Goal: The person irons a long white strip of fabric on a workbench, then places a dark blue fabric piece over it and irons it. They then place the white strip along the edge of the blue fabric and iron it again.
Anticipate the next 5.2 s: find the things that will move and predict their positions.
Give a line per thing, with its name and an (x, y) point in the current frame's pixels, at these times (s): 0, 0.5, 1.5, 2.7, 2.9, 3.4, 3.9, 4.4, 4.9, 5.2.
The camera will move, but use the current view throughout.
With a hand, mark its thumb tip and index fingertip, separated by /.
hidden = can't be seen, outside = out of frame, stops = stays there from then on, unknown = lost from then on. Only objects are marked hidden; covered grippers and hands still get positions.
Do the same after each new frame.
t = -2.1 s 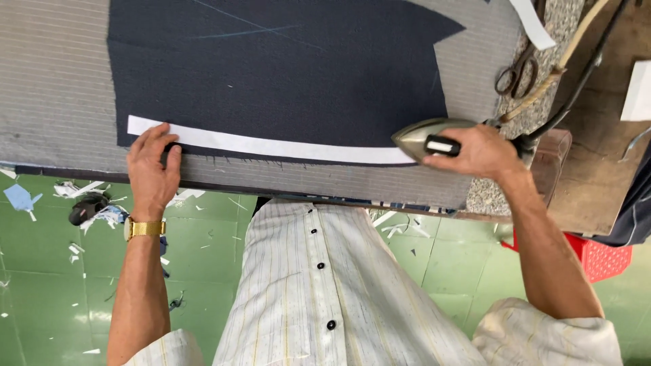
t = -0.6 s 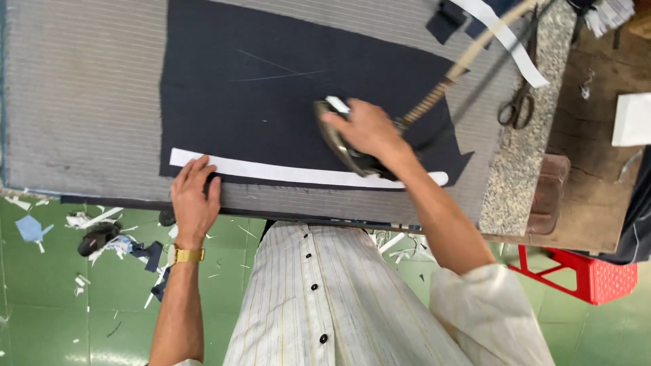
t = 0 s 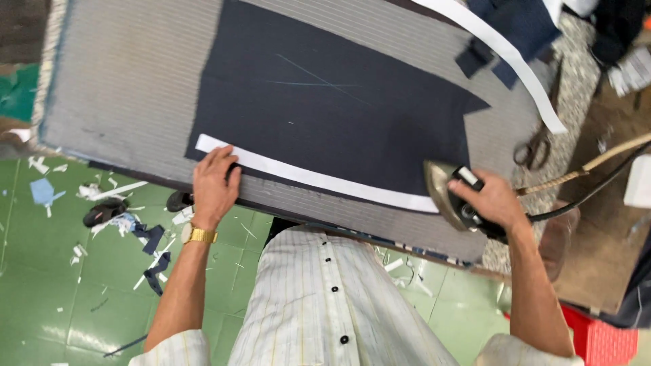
metal steam iron with black handle: (461, 199) (292, 144) (298, 75) (372, 154) (321, 166) (404, 187) (496, 197) (450, 199) (471, 103) (417, 131)
left hand: (240, 168)/(238, 158) (238, 169)/(237, 159) (232, 167)/(233, 158) (235, 168)/(235, 158) (236, 169)/(235, 157) (237, 169)/(238, 156) (239, 171)/(235, 157) (246, 174)/(237, 159) (249, 178)/(238, 160) (243, 178)/(236, 160)
right hand: (449, 187)/(463, 185) (250, 140)/(271, 133) (269, 36)/(287, 56) (331, 162)/(345, 155) (275, 181)/(291, 179) (368, 190)/(377, 191) (488, 172)/(493, 180) (421, 191)/(429, 177) (457, 62)/(473, 65) (382, 111)/(404, 117)

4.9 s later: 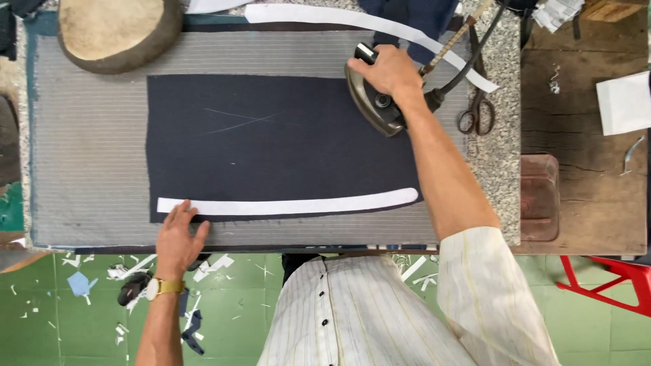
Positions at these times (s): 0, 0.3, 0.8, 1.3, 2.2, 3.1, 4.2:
metal steam iron with black handle: (380, 94) (338, 135) (304, 199) (427, 188) (274, 204) (376, 193) (276, 205)
right hand: (347, 63)/(371, 59) (295, 128)/(326, 125) (265, 192)/(284, 196) (417, 155)/(445, 163) (218, 236)/(248, 217) (346, 202)/(366, 201) (225, 228)/(250, 207)

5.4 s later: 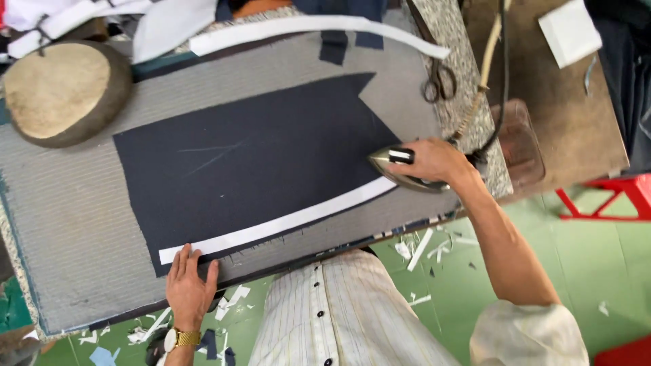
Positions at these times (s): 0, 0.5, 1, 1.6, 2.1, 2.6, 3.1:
metal steam iron with black handle: (417, 167) (421, 169) (358, 190) (207, 239) (165, 245) (208, 237) (366, 182)
left hand: (215, 264)/(199, 251) (220, 261)/(201, 252) (215, 264)/(199, 252) (191, 270)/(175, 256) (96, 304)/(88, 296) (164, 271)/(161, 262) (215, 249)/(213, 244)
right hand: (387, 167)/(401, 166) (396, 172)/(409, 168) (331, 210)/(340, 192) (173, 270)/(190, 246) (130, 279)/(150, 258) (163, 269)/(189, 256) (332, 181)/(345, 178)

